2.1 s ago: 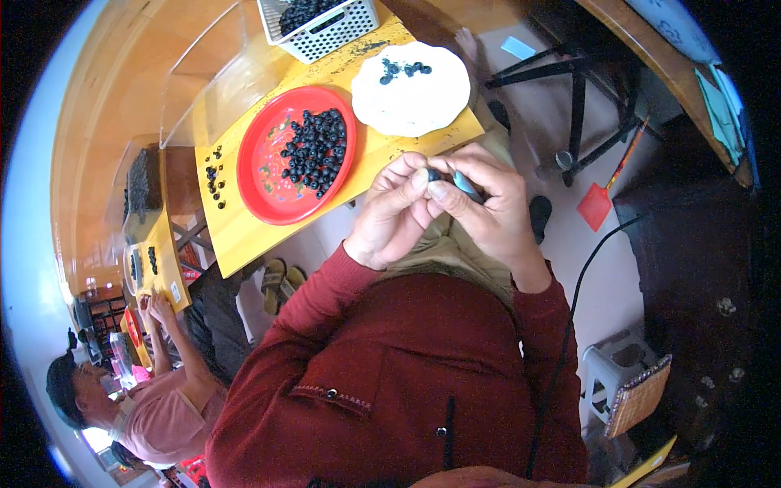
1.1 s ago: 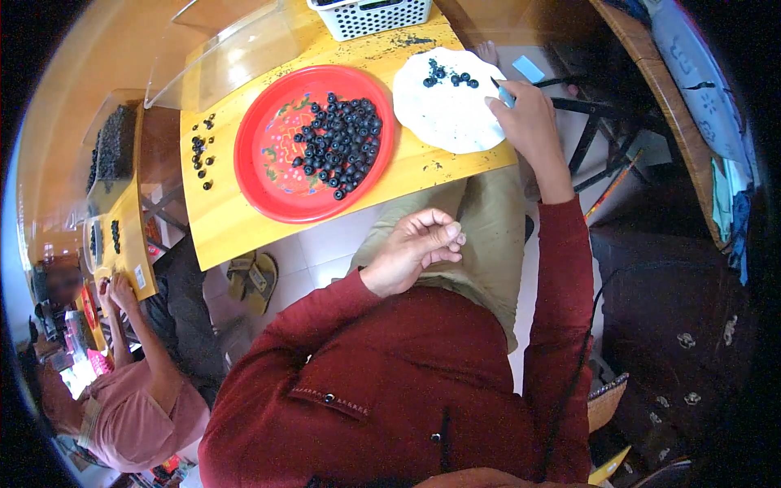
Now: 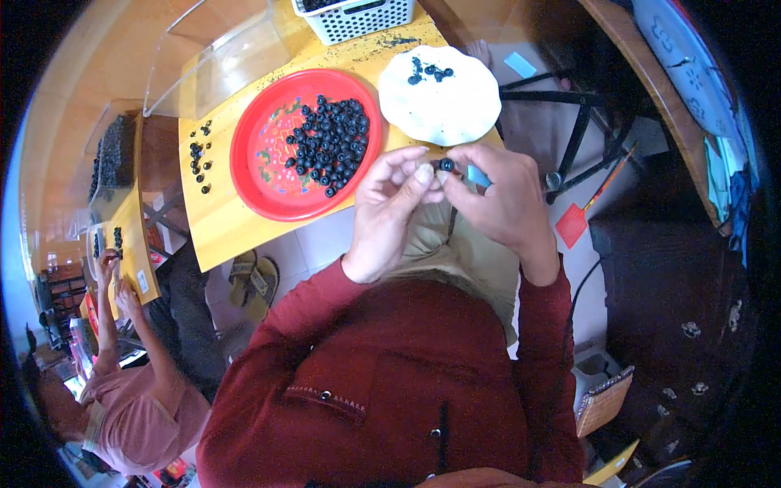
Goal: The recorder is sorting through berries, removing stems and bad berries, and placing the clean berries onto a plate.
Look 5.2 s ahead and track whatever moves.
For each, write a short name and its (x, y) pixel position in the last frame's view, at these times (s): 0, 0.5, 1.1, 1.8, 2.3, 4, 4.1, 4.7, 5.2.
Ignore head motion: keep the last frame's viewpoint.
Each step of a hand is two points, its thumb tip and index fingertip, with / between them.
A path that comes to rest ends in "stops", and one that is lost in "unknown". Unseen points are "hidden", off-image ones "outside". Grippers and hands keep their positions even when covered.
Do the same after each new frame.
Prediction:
small teal-handled knife: (477, 176) (500, 205) (520, 201) (489, 216) (492, 223) (412, 118) (424, 115) (450, 82) (463, 111)
dark round berry: (447, 165) (459, 196) (464, 202) (462, 189) (467, 200) hidden hidden hidden hidden
dark round berry: (438, 76) (438, 76) (438, 76) (438, 76) (438, 76) (438, 76) (438, 76) (442, 93) (445, 109)
left hand: (422, 173)/(424, 151) (443, 190)/(458, 185) (446, 197)/(461, 189) (448, 188)/(460, 179) (454, 199)/(465, 192) (415, 225)/(416, 226) (414, 227)/(415, 228) (407, 230)/(408, 229) (424, 248)/(422, 244)
right hand: (453, 176)/(458, 156) (461, 209)/(472, 191) (480, 204)/(474, 197) (480, 224)/(486, 188) (485, 231)/(489, 200) (387, 118)/(393, 108) (403, 113)/(407, 102) (444, 88)/(445, 70) (442, 119)/(453, 103)

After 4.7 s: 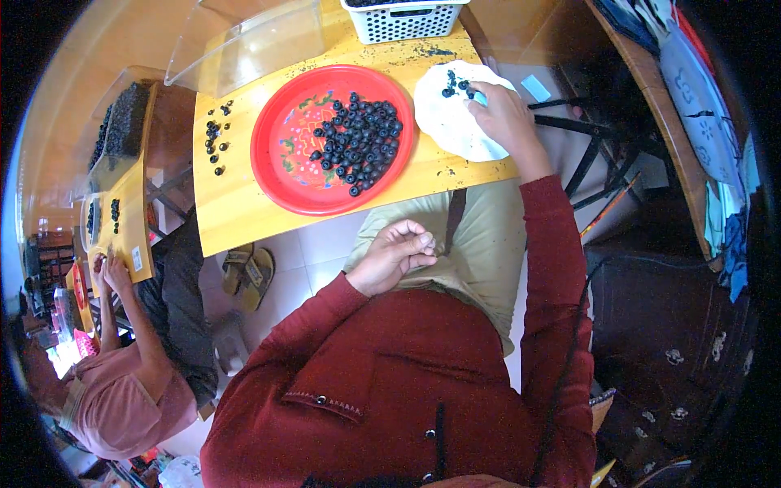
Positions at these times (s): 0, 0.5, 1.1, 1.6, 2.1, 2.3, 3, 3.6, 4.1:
small teal-handled knife: (480, 99) (492, 129) (511, 219) (515, 232) (522, 233) (527, 225) (493, 231) (500, 234) (510, 228)
dark round berry: (476, 110) (477, 125) (472, 207) (475, 211) (478, 216) (477, 226) (468, 212) (476, 217) (484, 243)
left hand: (422, 237)/(424, 235) (440, 256)/(438, 252) (456, 201)/(464, 189) (458, 207)/(471, 201) (464, 212)/(471, 207) (462, 223)/(469, 215) (455, 211)/(466, 203) (464, 215)/(475, 205) (478, 245)/(488, 237)
right hand: (474, 104)/(476, 86) (472, 134)/(483, 120) (469, 218)/(482, 199) (474, 227)/(483, 205) (480, 231)/(486, 213) (488, 228)/(483, 218) (485, 239)/(486, 211) (495, 243)/(494, 213) (510, 241)/(507, 216)

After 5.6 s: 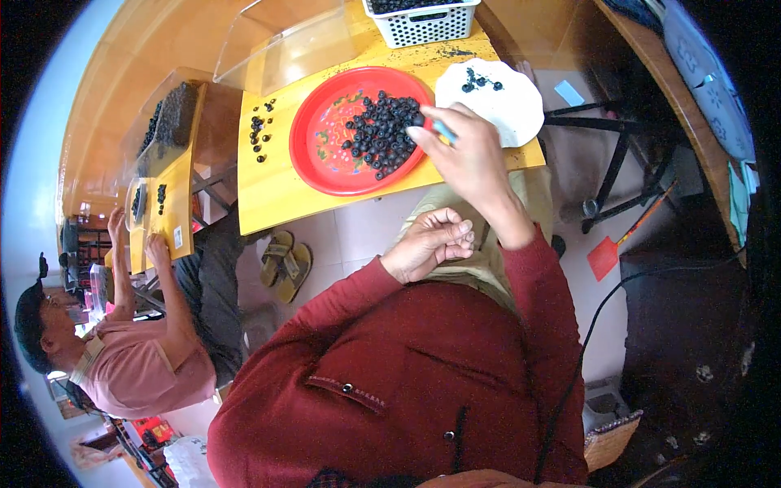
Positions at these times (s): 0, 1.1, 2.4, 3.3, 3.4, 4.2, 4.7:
small teal-handled knife: (444, 132) (501, 98) (508, 233) (519, 256) (524, 259) stops
dark round berry: (498, 85) hidden (491, 220) (494, 244) (496, 248) (505, 252) (499, 254)
left hand: (462, 223)/(459, 225) (470, 232)/(464, 233) (469, 222)/(477, 213) (477, 236)/(482, 234) (481, 237)/(487, 234) (490, 239)/(495, 238) (484, 241)/(491, 241)
right hand: (425, 132)/(432, 114) (497, 104)/(506, 100) (486, 231)/(490, 209) (487, 253)/(491, 232) (489, 256)/(496, 238) (496, 258)/(504, 249) (490, 257)/(500, 249)

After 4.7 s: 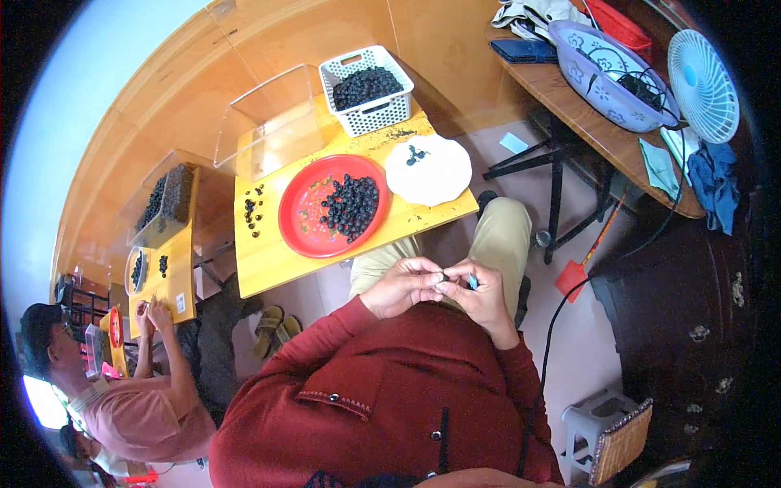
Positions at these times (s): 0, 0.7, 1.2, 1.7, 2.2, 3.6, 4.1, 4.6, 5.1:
small teal-handled knife: (472, 282) (482, 280) (473, 273) (470, 260) (434, 230) (454, 238) (446, 227) (401, 214) (430, 204)
dark round berry: (444, 278) (450, 278) (441, 272) (435, 261) (418, 221) (430, 229) (421, 219) hidden hidden
left hand: (435, 274)/(441, 274) (442, 276)/(445, 275) (433, 269)/(437, 268) (424, 258)/(428, 257) (406, 221)/(412, 216) (418, 228)/(423, 226) (412, 239)/(423, 240) (402, 292)/(402, 292) (406, 297)/(406, 294)
right hand: (441, 285)/(448, 277) (451, 283)/(453, 277) (448, 272)/(443, 270) (446, 260)/(438, 255) (430, 234)/(430, 223) (432, 237)/(433, 220) (419, 227)/(424, 214) (381, 215)/(383, 205) (413, 202)/(415, 195)

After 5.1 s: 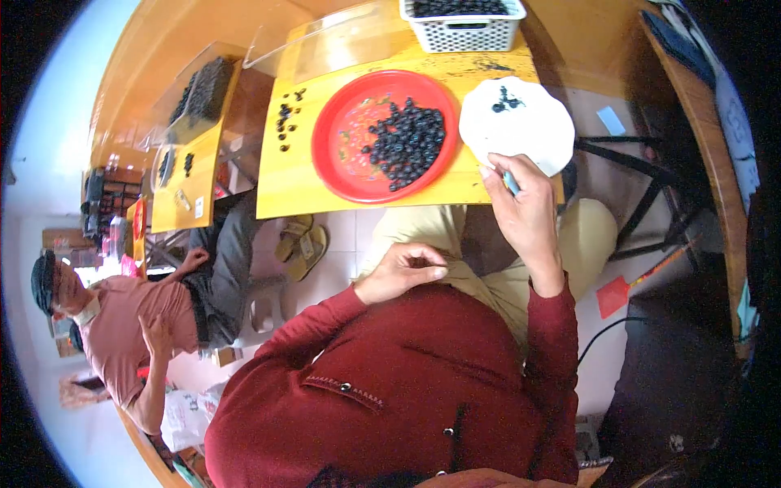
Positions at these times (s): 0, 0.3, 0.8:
small teal-handled knife: (510, 182) (539, 125) (513, 110)
right hand: (490, 172)/(495, 160) (530, 126)/(531, 111) (518, 116)/(520, 111)

